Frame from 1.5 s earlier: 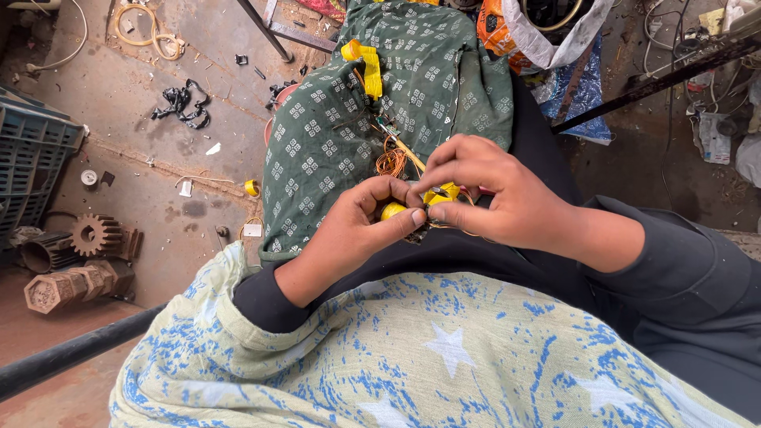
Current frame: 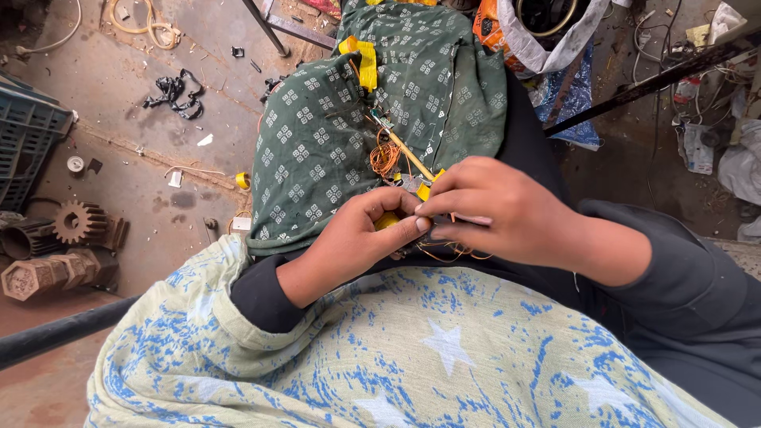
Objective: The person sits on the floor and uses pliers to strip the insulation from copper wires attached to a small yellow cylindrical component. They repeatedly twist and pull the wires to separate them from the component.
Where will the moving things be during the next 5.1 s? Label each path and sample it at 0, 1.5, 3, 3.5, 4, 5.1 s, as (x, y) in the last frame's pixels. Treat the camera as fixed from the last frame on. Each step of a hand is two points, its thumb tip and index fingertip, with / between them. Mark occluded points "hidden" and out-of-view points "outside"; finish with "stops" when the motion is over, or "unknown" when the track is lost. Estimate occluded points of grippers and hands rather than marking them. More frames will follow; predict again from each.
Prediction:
small yellow coil component with copper wire: (389, 221) (385, 198) (405, 215) (403, 213) (393, 208) (397, 206)
left hand: (424, 225)/(423, 224) (386, 183)/(389, 184) (425, 238)/(414, 203) (415, 238)/(416, 210) (419, 229)/(415, 175) (415, 207)/(417, 201)
right hand: (440, 234)/(430, 210) (511, 114)/(507, 117) (443, 228)/(437, 197) (442, 207)/(437, 203) (444, 215)/(431, 195) (438, 222)/(439, 186)

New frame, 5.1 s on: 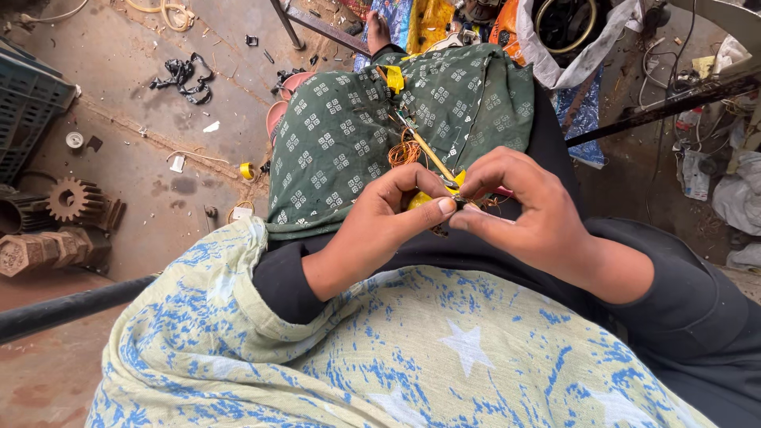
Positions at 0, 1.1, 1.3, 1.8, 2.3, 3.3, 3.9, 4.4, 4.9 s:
small yellow coil component with copper wire: (424, 202) (388, 157) (377, 135) (352, 113) (412, 172) (403, 169) (421, 192) (425, 209) (423, 206)
pliers with pink and red handles: (490, 196) (469, 196) (466, 196) (538, 143) (532, 193) (506, 199) (483, 222) (481, 246) (487, 243)
left hand: (443, 205)/(444, 199) (414, 164)/(406, 137) (396, 143)/(391, 118) (366, 115)/(361, 97) (433, 193)/(435, 160) (425, 184)/(417, 137) (441, 212)/(447, 146) (441, 235)/(457, 160) (444, 230)/(451, 150)
right hand: (462, 221)/(468, 186) (497, 183)/(499, 168) (480, 197)/(486, 181) (568, 160)/(562, 140) (523, 249)/(522, 194) (548, 241)/(492, 212) (534, 222)/(477, 228) (527, 301)/(469, 240) (534, 265)/(473, 253)

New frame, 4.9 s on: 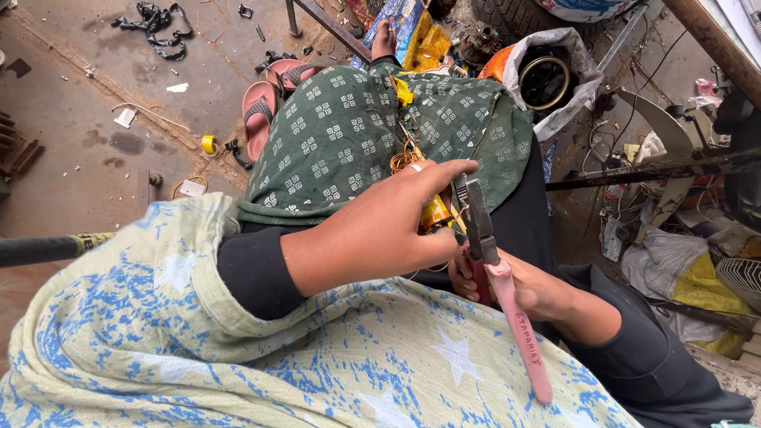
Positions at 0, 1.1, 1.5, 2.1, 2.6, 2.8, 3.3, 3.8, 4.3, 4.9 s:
small yellow coil component with copper wire: (435, 212) (433, 205) (431, 200) (436, 200) (413, 159) (405, 149) (389, 132) (393, 133) (430, 193) (449, 221)
pliers with pink and red handles: (489, 259) (477, 240) (477, 233) (487, 228) (518, 217) (506, 218) (484, 235) (492, 227) (520, 218) (520, 218)
left hand: (453, 239)/(473, 162) (452, 229)/(460, 143) (449, 222)/(456, 139) (452, 225)/(476, 146) (437, 187)/(461, 132) (420, 172)/(435, 122) (404, 138)/(403, 111) (402, 142)/(400, 108) (445, 208)/(442, 169) (455, 244)/(460, 203)
right hand: (531, 287)/(459, 268) (487, 273)/(454, 264) (490, 251)/(457, 243) (459, 254)/(456, 244) (506, 252)/(463, 214) (488, 252)/(467, 194) (461, 278)/(439, 222) (483, 252)/(486, 184) (486, 244)/(507, 226) (487, 223)/(484, 208)

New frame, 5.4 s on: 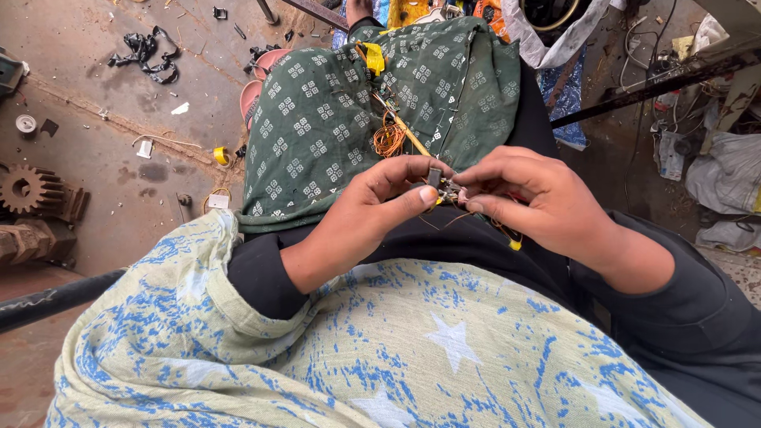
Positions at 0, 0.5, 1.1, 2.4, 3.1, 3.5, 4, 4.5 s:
small yellow coil component with copper wire: (435, 190) (432, 204) (426, 209) (440, 234) (430, 231) (414, 182) (411, 176) (426, 193)
left hand: (430, 194)/(446, 174) (435, 207)/(442, 174) (447, 234)/(454, 198) (437, 264)/(454, 218) (424, 250)/(432, 213) (428, 197)/(425, 171) (420, 192)/(429, 148) (435, 210)/(425, 175)
right hand: (478, 201)/(461, 180) (470, 211)/(458, 172) (476, 229)/(464, 202) (464, 239)/(455, 233) (468, 232)/(457, 230) (468, 199)/(468, 167) (521, 144)/(504, 140) (452, 201)/(459, 182)

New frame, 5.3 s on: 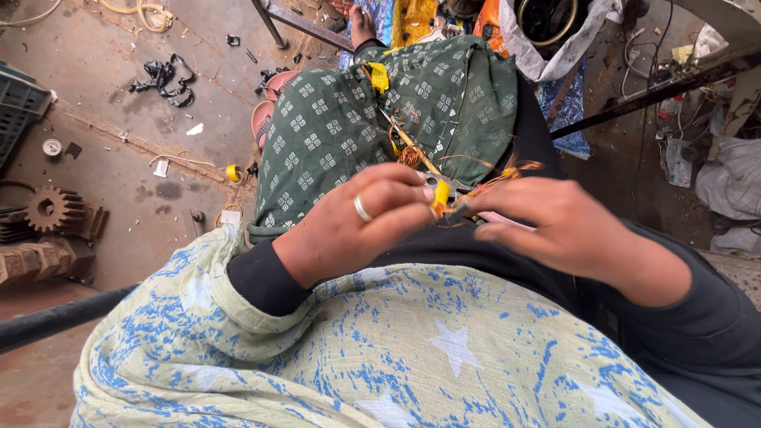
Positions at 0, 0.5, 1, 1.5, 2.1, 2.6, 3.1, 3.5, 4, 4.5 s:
small yellow coil component with copper wire: (433, 207) (437, 209) (439, 199) (448, 211) (447, 206) (441, 199) (438, 187) (436, 180) (429, 185) (434, 195)
strip of yellow insulation tape: hidden hidden hidden hidden hidden hidden (459, 183) (463, 182) (469, 180) (469, 199)
left hand: (408, 222)/(427, 209) (421, 229)/(442, 217) (436, 224)/(446, 177) (441, 229)/(451, 186) (432, 224)/(448, 187) (434, 217)/(455, 174) (440, 214)/(439, 173) (433, 202)/(439, 157) (432, 200)/(440, 162) (437, 210)/(452, 173)
right hand: (486, 236)/(475, 210) (474, 230)/(462, 208) (492, 205)/(477, 180) (479, 216)/(478, 201) (469, 203)/(473, 191) (467, 205)/(467, 191) (473, 188)/(464, 184) (482, 193)/(472, 189) (496, 187)/(488, 180) (493, 205)/(484, 198)

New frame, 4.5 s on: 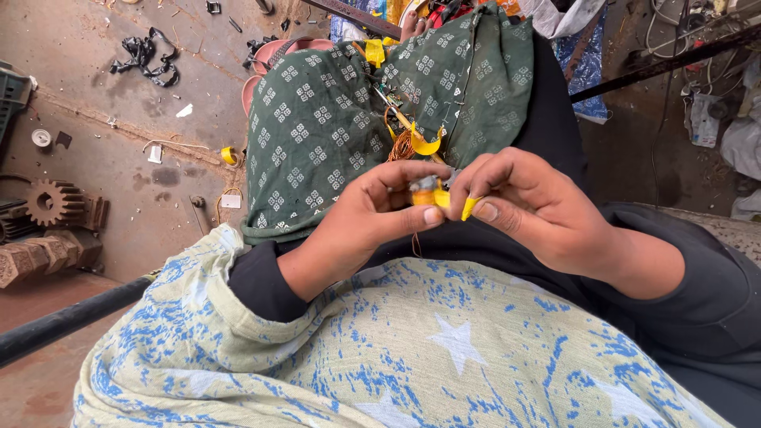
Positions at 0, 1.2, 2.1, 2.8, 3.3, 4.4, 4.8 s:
small yellow coil component with copper wire: (426, 194) (423, 209) (436, 204) (439, 174) (432, 181) (434, 183) (437, 192)
strip of yellow insulation tape: (459, 204) (435, 85) hidden hidden hidden hidden hidden
left hand: (429, 211)/(444, 169) (443, 240)/(436, 129) (420, 216)/(428, 180) (411, 177)/(436, 171) (432, 203)/(429, 175) (433, 210)/(436, 167) (430, 198)/(445, 170)
right hand: (488, 206)/(478, 197) (450, 216)/(439, 191) (458, 229)/(451, 186) (463, 187)/(457, 163) (457, 192)/(453, 170) (455, 202)/(464, 186) (453, 215)/(457, 202)

